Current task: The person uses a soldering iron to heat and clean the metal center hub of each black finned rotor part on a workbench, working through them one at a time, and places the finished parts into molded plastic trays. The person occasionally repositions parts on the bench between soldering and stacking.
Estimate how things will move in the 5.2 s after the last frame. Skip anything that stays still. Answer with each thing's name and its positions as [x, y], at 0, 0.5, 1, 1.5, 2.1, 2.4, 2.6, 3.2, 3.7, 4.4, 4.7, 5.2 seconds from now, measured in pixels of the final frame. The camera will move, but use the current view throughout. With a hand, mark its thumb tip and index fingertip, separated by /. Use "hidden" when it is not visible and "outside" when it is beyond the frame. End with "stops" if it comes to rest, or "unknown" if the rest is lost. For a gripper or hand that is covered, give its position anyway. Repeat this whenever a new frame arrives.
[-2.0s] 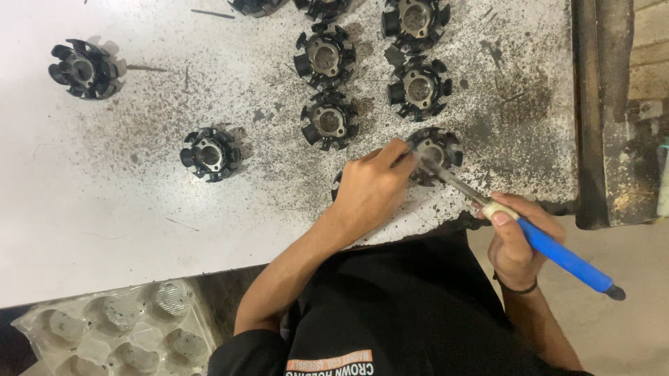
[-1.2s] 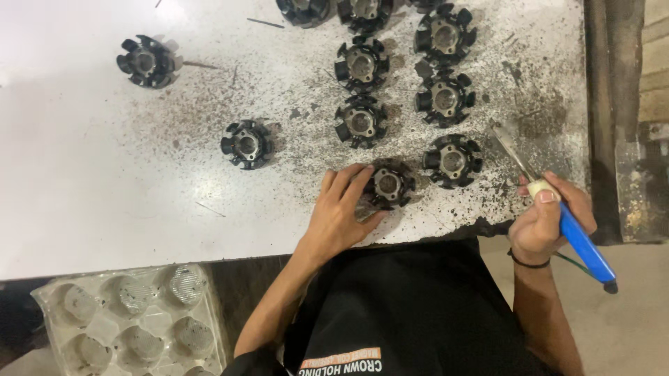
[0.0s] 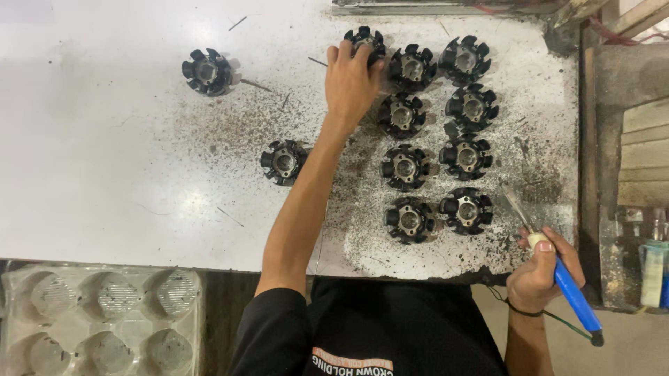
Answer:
blue-handled soldering iron: [556, 266] [554, 264] [558, 261] [556, 260] [554, 256] [556, 259] [557, 257] [557, 260] [522, 173] [439, 90] stops
black finned rotor: [207, 72] [207, 72] [207, 72] [207, 72] [225, 93] [337, 173] [348, 172] stops
black finned rotor: [284, 163] [284, 163] [284, 163] [341, 127] [351, 119] stops
black finned rotor: [364, 48] [352, 58] [357, 70] stops
thin solder wire: [321, 238] [308, 220] [266, 230] [261, 234] [255, 238] [252, 241] [260, 227] hidden hidden hidden hidden hidden
left hand: [376, 62]/[366, 47] [353, 84]/[346, 56] [304, 140]/[270, 100] [349, 156]/[333, 105] [247, 109]/[233, 95] [358, 199]/[330, 173] [362, 167]/[344, 144] [352, 205]/[345, 167] [302, 58]/[314, 52] [340, 74]/[348, 68] [343, 73]/[348, 71] [344, 74]/[354, 71]
right hand: [547, 245]/[543, 234] [546, 244]/[543, 233] [549, 246]/[548, 234] [549, 244]/[546, 235] [547, 242]/[543, 233] [548, 243]/[545, 233] [549, 243]/[549, 233] [548, 245]/[544, 235] [498, 158]/[496, 141] [416, 83]/[413, 76] stops

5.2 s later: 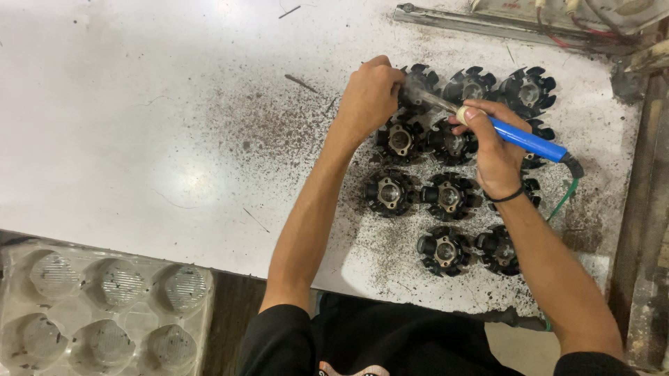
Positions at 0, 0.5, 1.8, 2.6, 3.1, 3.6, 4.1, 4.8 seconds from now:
blue-handled soldering iron: [493, 126] [491, 127] [519, 133] [474, 182] [469, 184] [473, 184] [476, 182] [466, 244]
left hand: [393, 85]/[403, 84] [396, 86]/[403, 85] [387, 98]/[389, 95] [378, 140]/[383, 136] [374, 143]/[385, 135] [378, 146]/[385, 139] [381, 139]/[383, 135] [366, 198]/[372, 192]
right hand: [470, 112]/[465, 102] [469, 115]/[464, 105] [489, 124]/[484, 110] [453, 170]/[447, 157] [450, 171]/[443, 160] [454, 171]/[449, 160] [456, 171]/[450, 158] [445, 231]/[442, 216]

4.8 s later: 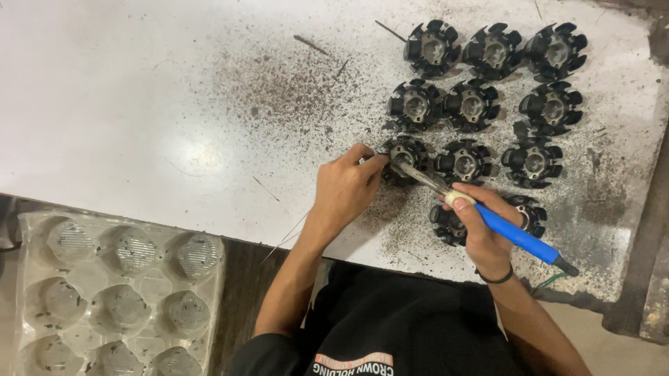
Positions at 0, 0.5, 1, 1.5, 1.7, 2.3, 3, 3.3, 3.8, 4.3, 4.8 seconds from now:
blue-handled soldering iron: [481, 213] [483, 216] [483, 217] [483, 215] [507, 217] [482, 235] [517, 215] [516, 169] [501, 160] [506, 140] [534, 106]
thin solder wire: [290, 234] [289, 235] [291, 236] [294, 233] [289, 237] [296, 234] [283, 230] [298, 186] [308, 183] [318, 180] [300, 155]
left hand: [378, 166]/[385, 160] [379, 172]/[387, 162] [378, 171]/[385, 165] [379, 169]/[386, 159] [375, 170]/[377, 161] [373, 181]/[383, 169] [349, 161]/[352, 154] [374, 98]/[393, 81] [385, 114]/[398, 107] [404, 113]/[405, 109] [382, 15]/[390, 4]
right hand: [459, 200]/[457, 185] [459, 202]/[454, 190] [464, 204]/[459, 189] [462, 202]/[457, 189] [482, 206]/[480, 190] [457, 216]/[460, 207] [489, 190]/[486, 180] [505, 162]/[501, 146] [480, 152]/[483, 138] [477, 127]/[476, 120] [513, 97]/[514, 80]

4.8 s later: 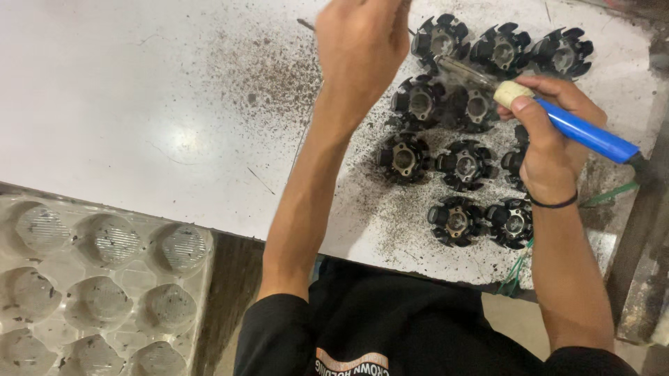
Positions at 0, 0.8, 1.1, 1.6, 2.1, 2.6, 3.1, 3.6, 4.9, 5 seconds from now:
blue-handled soldering iron: [541, 111] [531, 77] [544, 57] [625, 127] outside outside outside stops
thin solder wire: [300, 148] [316, 172] [323, 157] [302, 158] [295, 147] hidden hidden hidden hidden hidden
left hand: [396, 5]/outside [420, 52]/[425, 48] [421, 61]/[425, 48] [386, 36]/[384, 42] [368, 38]/[368, 36] [359, 43]/[365, 39] [355, 44]/[357, 42] [338, 69]/[337, 67] [331, 79]/[338, 67] [336, 79]/[341, 68]
right hand: [521, 101]/[522, 83] [506, 74]/[504, 58] [508, 48]/[504, 45] [566, 105]/[570, 91] [647, 282]/[650, 277] outside outside outside outside outside

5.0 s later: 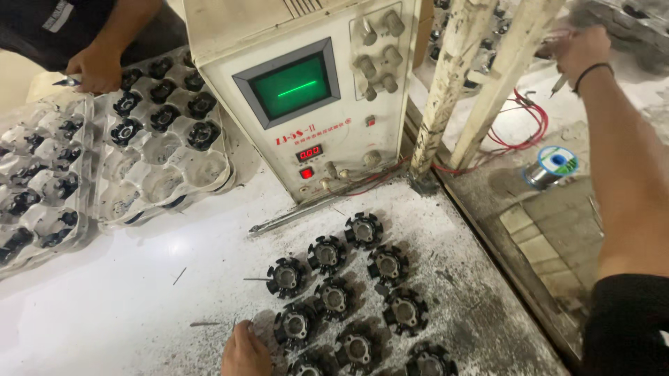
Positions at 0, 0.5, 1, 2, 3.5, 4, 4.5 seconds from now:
white test probes with red leads: [562, 75] hidden hidden outside [436, 297] [418, 258] [408, 234]
left hand: [250, 330]/[249, 320] [252, 321]/[253, 315] [253, 316]/[254, 314] [254, 325]/[256, 323] stops
right hand: [532, 39]/[532, 44] [642, 111]/[660, 86] outside outside/[480, 368] [421, 296]/[422, 291] [405, 259]/[405, 252] [390, 234]/[393, 228]

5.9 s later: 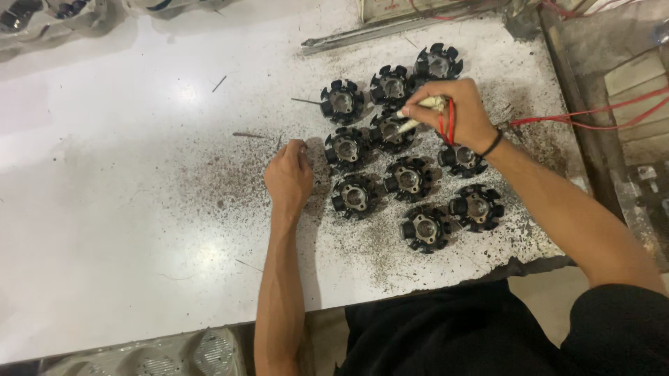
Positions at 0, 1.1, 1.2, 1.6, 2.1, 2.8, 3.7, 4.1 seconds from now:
white test probes with red leads: [421, 111] [432, 173] [432, 173] [458, 223] [456, 227] [376, 188] [364, 137] [360, 86]
left hand: [301, 149]/[303, 146] [301, 148]/[302, 146] [301, 147]/[303, 145] [299, 148]/[302, 149] [294, 148]/[297, 145] [274, 143]/[276, 141] stops
right hand: [407, 108]/[408, 102] [417, 175]/[418, 168] [416, 175]/[418, 168] [441, 223]/[443, 215] [438, 229]/[439, 222] [362, 192]/[365, 187] [354, 133]/[358, 130] [346, 87]/[348, 82]

